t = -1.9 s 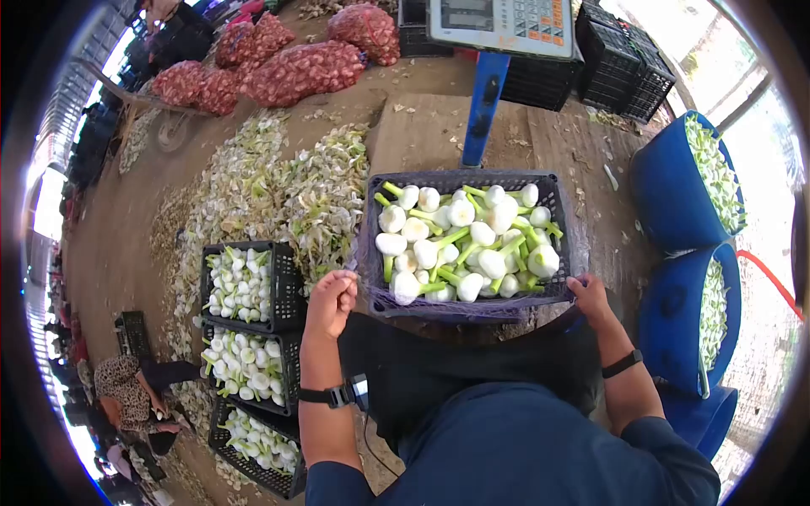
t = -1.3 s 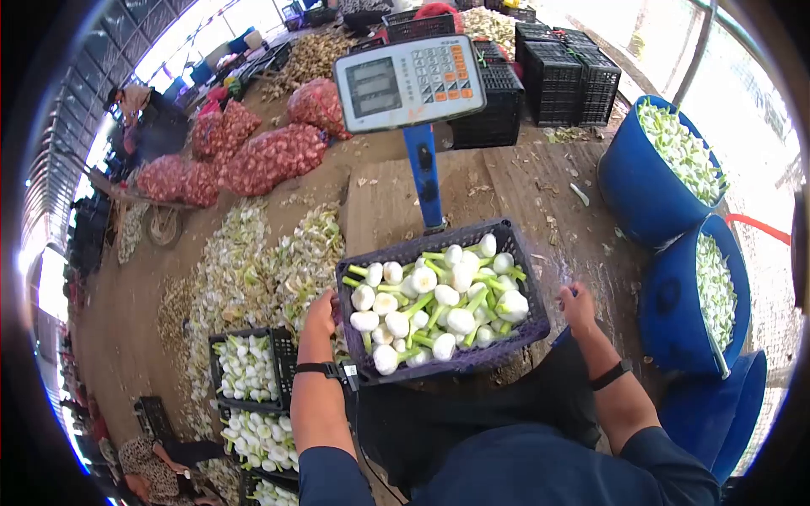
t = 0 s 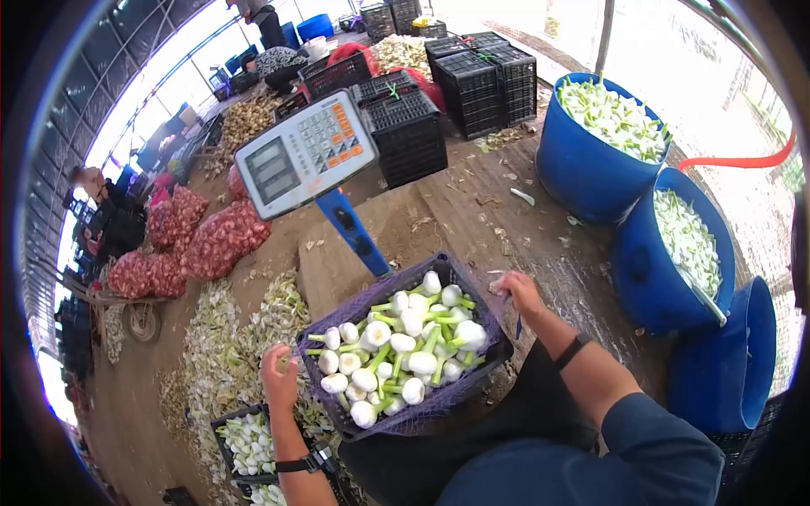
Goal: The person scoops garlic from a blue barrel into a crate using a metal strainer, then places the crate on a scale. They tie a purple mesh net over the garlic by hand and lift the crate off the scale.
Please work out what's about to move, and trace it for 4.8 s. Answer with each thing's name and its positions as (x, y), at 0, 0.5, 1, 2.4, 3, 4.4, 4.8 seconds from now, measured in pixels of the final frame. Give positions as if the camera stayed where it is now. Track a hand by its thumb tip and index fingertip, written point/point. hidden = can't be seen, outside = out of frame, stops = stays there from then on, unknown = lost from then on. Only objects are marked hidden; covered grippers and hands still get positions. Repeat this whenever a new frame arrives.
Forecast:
purple mesh net with blue drawstring: (402, 357) (405, 350) (409, 335) (396, 343) (395, 354) (415, 359) (398, 371)
left hand: (293, 360)/(287, 351) (340, 321)/(323, 308) (292, 315)/(292, 312) (408, 337)/(404, 337) (399, 350)/(394, 352) (390, 374)/(387, 373) (403, 396)/(392, 372)
right hand: (505, 274)/(505, 281) (451, 265)/(449, 269) (459, 241)/(460, 245) (485, 345)/(478, 325) (478, 345)/(481, 335) (420, 366)/(416, 350) (402, 371)/(405, 367)

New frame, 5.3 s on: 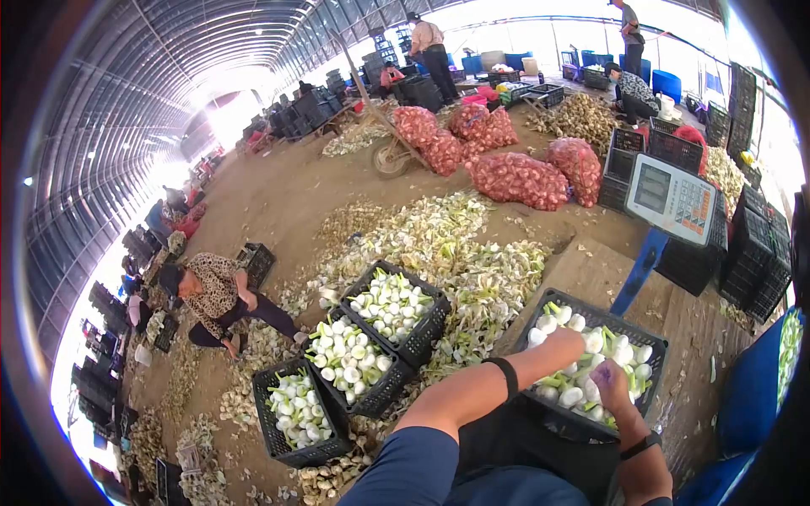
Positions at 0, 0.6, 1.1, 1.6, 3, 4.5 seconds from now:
left hand: (570, 352)/(568, 352) (597, 374)/(601, 370) (569, 368)/(575, 354) (588, 358)/(584, 325) (592, 371)/(593, 363) (604, 357)/(601, 357)
right hand: (591, 377)/(598, 373) (585, 376)/(585, 368) (586, 369)/(588, 361) (586, 368)/(586, 363) (596, 365)/(598, 366) (637, 404)/(647, 399)

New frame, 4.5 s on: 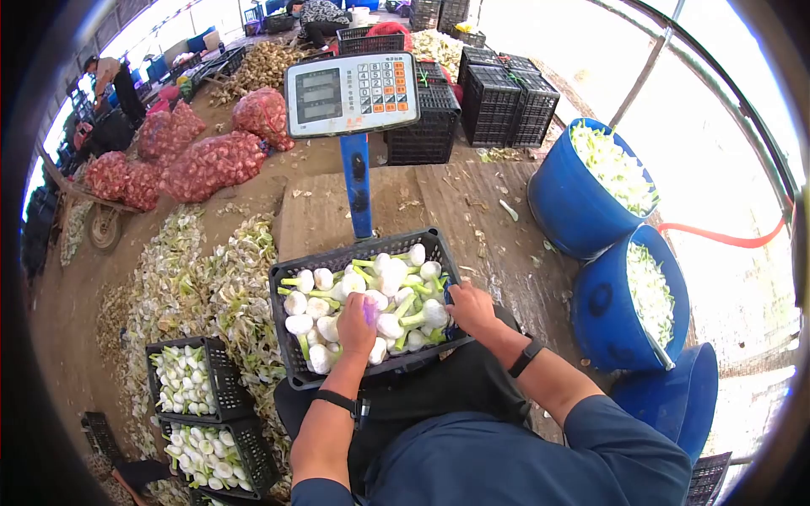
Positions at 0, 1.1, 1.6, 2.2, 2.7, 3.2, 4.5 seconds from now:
right hand: (449, 307)/(455, 296) (397, 240)/(395, 238) (377, 297)/(372, 294) (401, 295)/(404, 292) (396, 295)/(402, 293) (409, 352)/(413, 351) (330, 310)/(333, 300)

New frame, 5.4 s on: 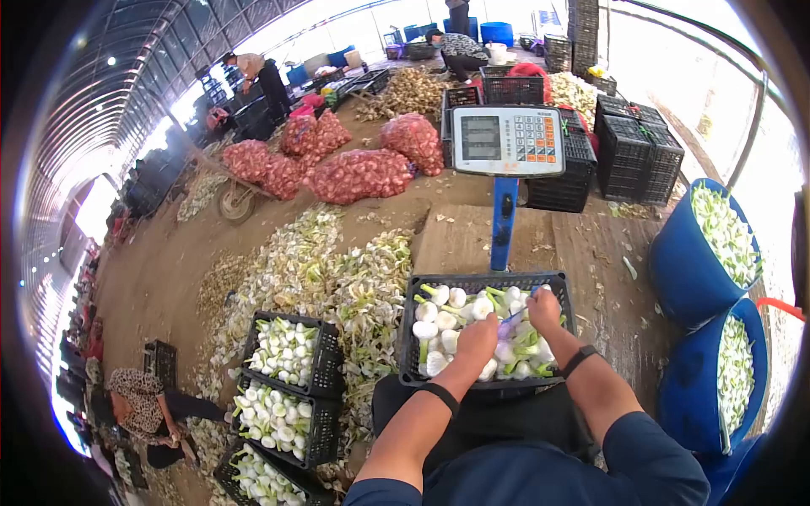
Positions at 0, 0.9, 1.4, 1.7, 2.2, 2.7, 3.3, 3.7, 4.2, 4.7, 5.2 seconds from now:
purple mesh net with blue drawstring: (505, 329) (496, 332) (487, 341) (483, 344) (483, 345) (479, 347) (483, 344) stops
left hand: (492, 327)/(488, 325) (494, 334)/(492, 337) (489, 339)/(492, 346) (480, 332)/(483, 336) (479, 334)/(475, 336) (482, 335)/(476, 342) (479, 338)/(477, 337) (478, 335)/(475, 330) (479, 341)/(478, 334) (481, 344)/(477, 346) (469, 342)/(468, 345)
right hand: (528, 299)/(535, 301) (488, 359)/(489, 363) (478, 323)/(483, 323) (489, 341)/(491, 329) (485, 341)/(483, 329) (485, 340)/(477, 326) (484, 339)/(480, 331) (487, 336)/(488, 336) (484, 343)/(489, 346) (485, 341)/(486, 337) (512, 327)/(515, 324)

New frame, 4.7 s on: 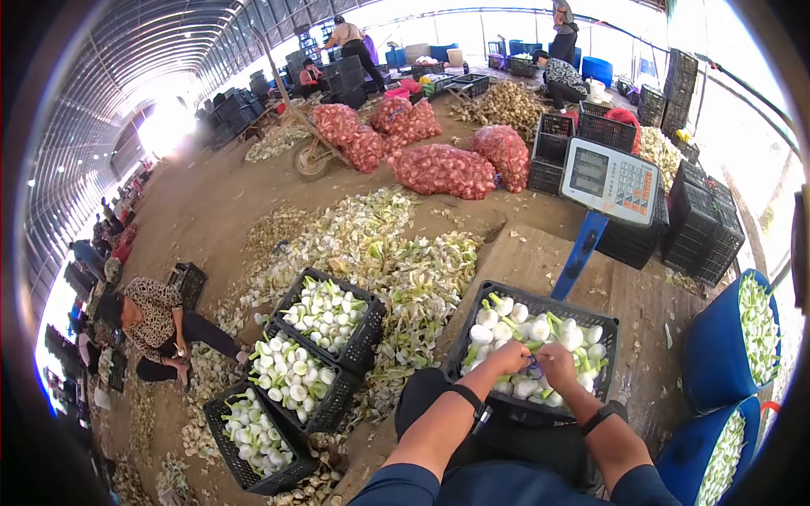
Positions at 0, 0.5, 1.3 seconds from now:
left hand: (530, 363)/(525, 364) (521, 358)/(519, 361) (475, 339)/(477, 329)
right hand: (538, 360)/(539, 357) (563, 354)/(566, 353) (603, 368)/(620, 352)

